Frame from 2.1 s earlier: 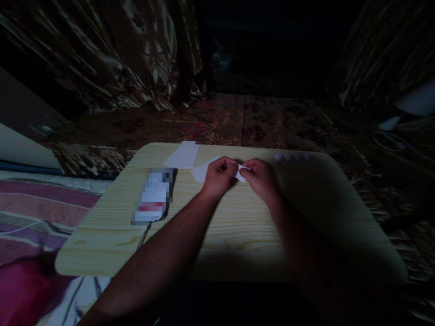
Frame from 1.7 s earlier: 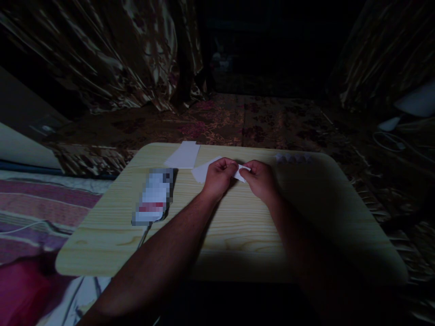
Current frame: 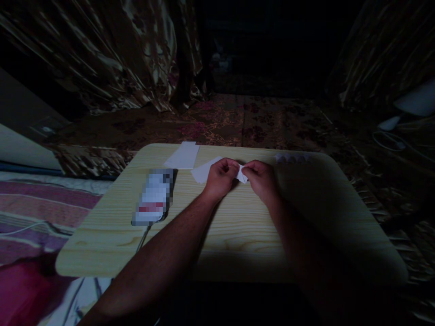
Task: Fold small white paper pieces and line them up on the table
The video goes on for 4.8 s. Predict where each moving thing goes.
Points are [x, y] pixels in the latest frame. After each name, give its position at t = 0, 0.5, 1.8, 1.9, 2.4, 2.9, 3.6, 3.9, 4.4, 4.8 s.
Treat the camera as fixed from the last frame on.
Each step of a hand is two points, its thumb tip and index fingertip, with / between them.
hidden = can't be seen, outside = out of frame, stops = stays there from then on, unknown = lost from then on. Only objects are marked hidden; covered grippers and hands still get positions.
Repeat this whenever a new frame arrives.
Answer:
small folded white paper: [241, 175] [243, 175] [242, 170] [242, 170] [242, 171] [242, 173] [244, 172] [243, 170] [242, 171] [241, 166]

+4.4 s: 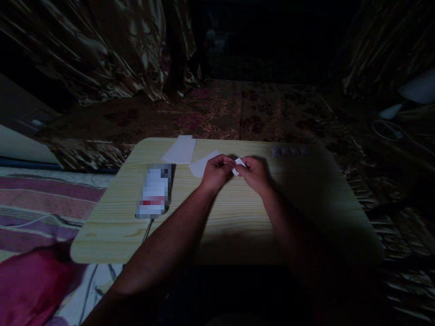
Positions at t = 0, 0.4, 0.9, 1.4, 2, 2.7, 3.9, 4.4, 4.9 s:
small folded white paper: [238, 167] [237, 162] [229, 158] [231, 160] [232, 161] [230, 159] [230, 162] stops
left hand: [236, 163]/[233, 165] [234, 162]/[231, 163] [232, 163]/[227, 154] [236, 165]/[233, 163] [238, 164]/[235, 163] [236, 162]/[231, 161] [238, 164]/[233, 165] stops
right hand: [235, 167]/[237, 168] [239, 162]/[240, 163] [240, 160]/[244, 159] [238, 162]/[241, 162] stops

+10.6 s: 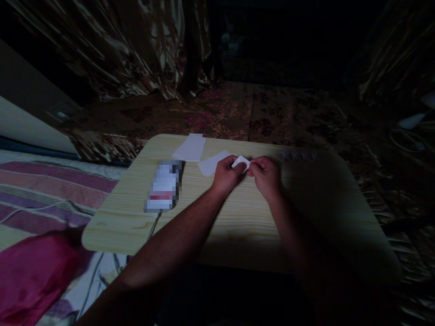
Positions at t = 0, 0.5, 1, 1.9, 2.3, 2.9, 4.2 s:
small folded white paper: [241, 163] [242, 164] [243, 164] [245, 163] [245, 163] [246, 162] [241, 182]
left hand: [245, 165]/[244, 166] [246, 166]/[243, 167] [248, 167]/[247, 169] [247, 166]/[241, 158] [248, 167]/[242, 158] [246, 165]/[243, 160] [238, 159]/[235, 156]
right hand: [251, 165]/[250, 164] [250, 165]/[250, 165] [249, 164]/[249, 166] [250, 166]/[251, 167] [250, 166]/[251, 169] [249, 166]/[250, 169] [245, 173]/[244, 170]

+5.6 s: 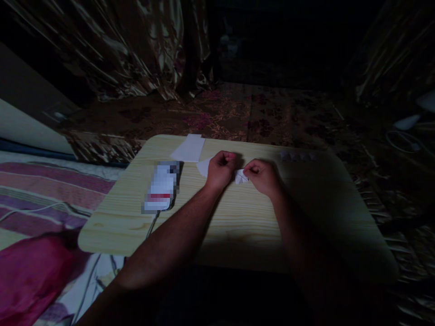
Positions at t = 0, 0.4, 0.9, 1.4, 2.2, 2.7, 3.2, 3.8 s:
small folded white paper: [241, 177] [245, 168] [242, 175] [240, 175] [236, 188] [238, 189] stops
left hand: [237, 161]/[235, 158] [247, 166]/[244, 166] [243, 169]/[240, 170] [241, 169]/[238, 171] [240, 182]/[240, 182] [239, 185]/[242, 185] stops
right hand: [245, 171]/[245, 172] [249, 163]/[251, 164] [246, 168]/[248, 169] [244, 170]/[245, 168] [242, 183]/[242, 181] stops

